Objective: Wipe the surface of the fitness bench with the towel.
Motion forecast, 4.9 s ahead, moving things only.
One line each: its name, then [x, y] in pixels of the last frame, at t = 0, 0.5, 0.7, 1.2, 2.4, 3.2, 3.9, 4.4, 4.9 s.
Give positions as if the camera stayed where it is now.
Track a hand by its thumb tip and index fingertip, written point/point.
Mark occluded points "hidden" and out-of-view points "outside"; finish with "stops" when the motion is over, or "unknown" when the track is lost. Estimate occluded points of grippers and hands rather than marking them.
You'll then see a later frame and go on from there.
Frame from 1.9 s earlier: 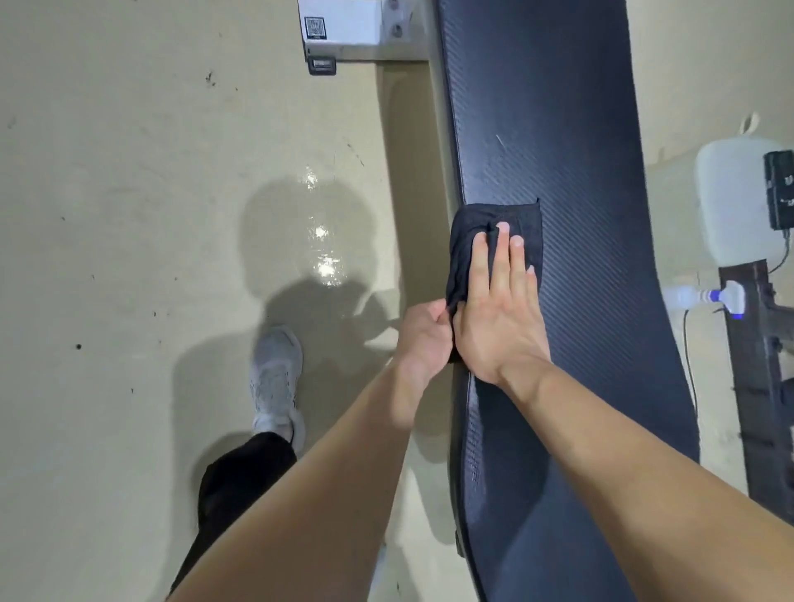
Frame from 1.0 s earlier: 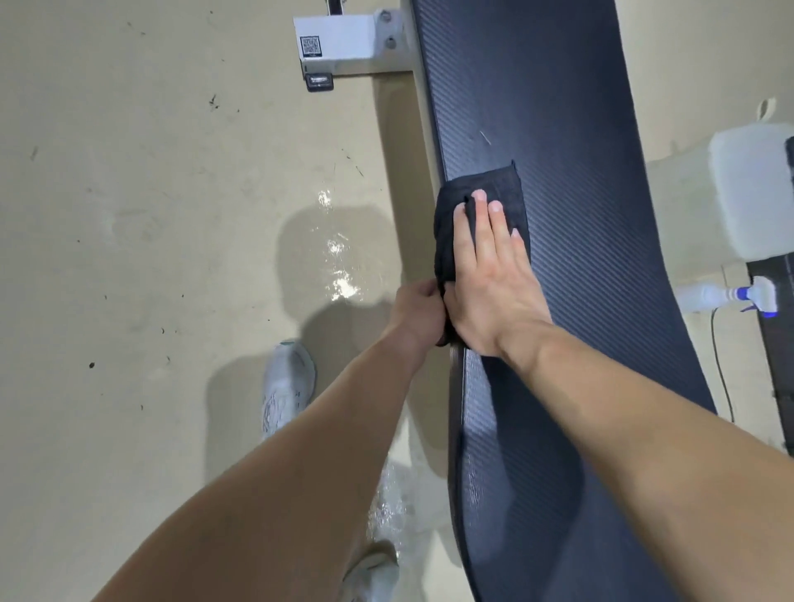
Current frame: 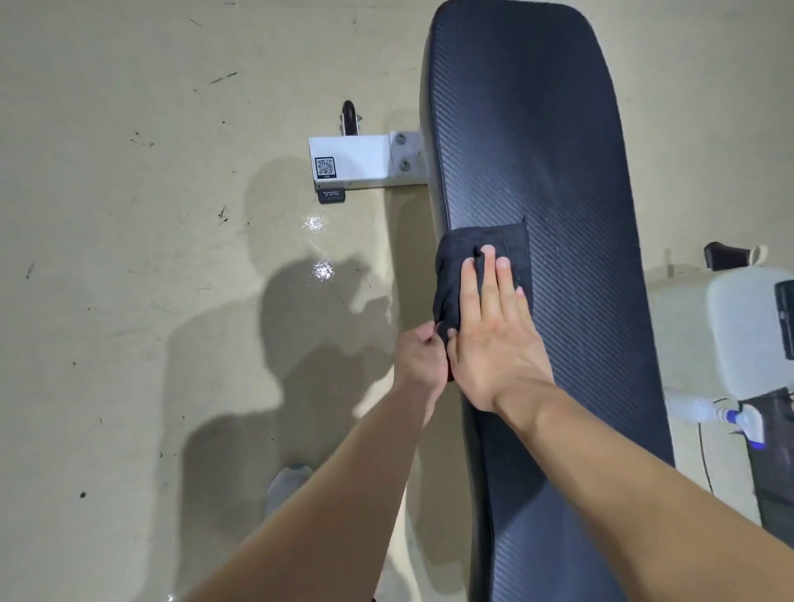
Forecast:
black towel: [481, 283] [467, 187] [456, 130] [448, 31] [448, 14] [589, 76] outside [455, 49] [434, 250]
left hand: [437, 333]/[463, 328] [431, 254]/[448, 254] [422, 202]/[449, 183] [408, 92]/[419, 84] [421, 36]/[425, 13] [606, 54]/[589, 60] outside [414, 106]/[423, 105] [426, 229]/[431, 228]
right hand: [457, 323]/[481, 258] [442, 226]/[460, 154] [433, 167]/[450, 96] [431, 75]/outside [437, 13]/[462, 31] [603, 65]/[596, 107] outside/[483, 24] [418, 66]/[409, 87] [443, 282]/[451, 289]

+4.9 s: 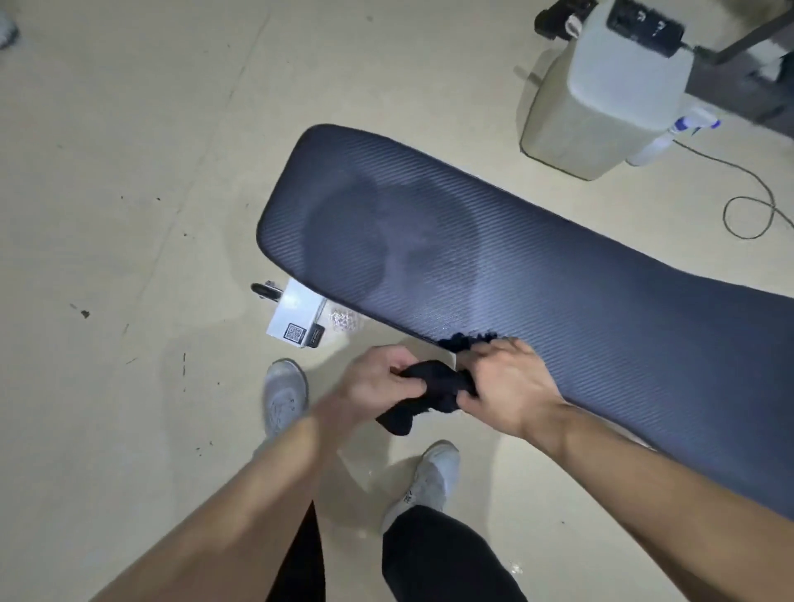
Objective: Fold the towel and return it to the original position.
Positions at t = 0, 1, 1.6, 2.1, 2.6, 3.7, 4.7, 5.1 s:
black towel: [437, 385] [548, 261] [675, 189] [490, 307] [493, 289] [497, 280] [499, 264] [543, 258]
left hand: [423, 387]/[424, 383] [482, 209]/[474, 215] [511, 161]/[527, 143] [389, 349]/[397, 349] [441, 233]/[442, 233] [448, 213]/[458, 200] [435, 251]/[441, 253] [482, 283]/[497, 287]
right hand: [460, 392]/[465, 382] [613, 305]/[641, 302] [755, 247]/[791, 241] [539, 420]/[530, 410] [584, 313]/[580, 312] [593, 292]/[594, 276] [544, 319]/[542, 309] [469, 222]/[474, 246]

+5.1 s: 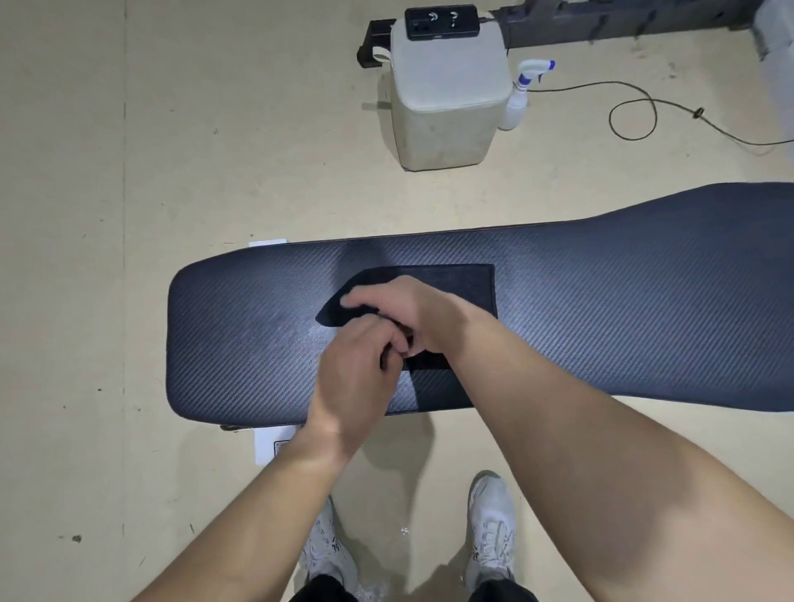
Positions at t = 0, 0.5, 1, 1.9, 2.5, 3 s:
black towel: [428, 298] [430, 314] [448, 315] [428, 281] [453, 56] [444, 7]
left hand: [387, 350]/[400, 349] [399, 375]/[415, 376] [489, 370]/[503, 348] [394, 266]/[395, 267] [417, 44]/[420, 41] [421, 7]/outside
right hand: [339, 304]/[359, 322] [410, 299]/[402, 302] [487, 283]/[482, 287] [459, 275]/[460, 272] [496, 72]/[488, 62] [476, 19]/outside

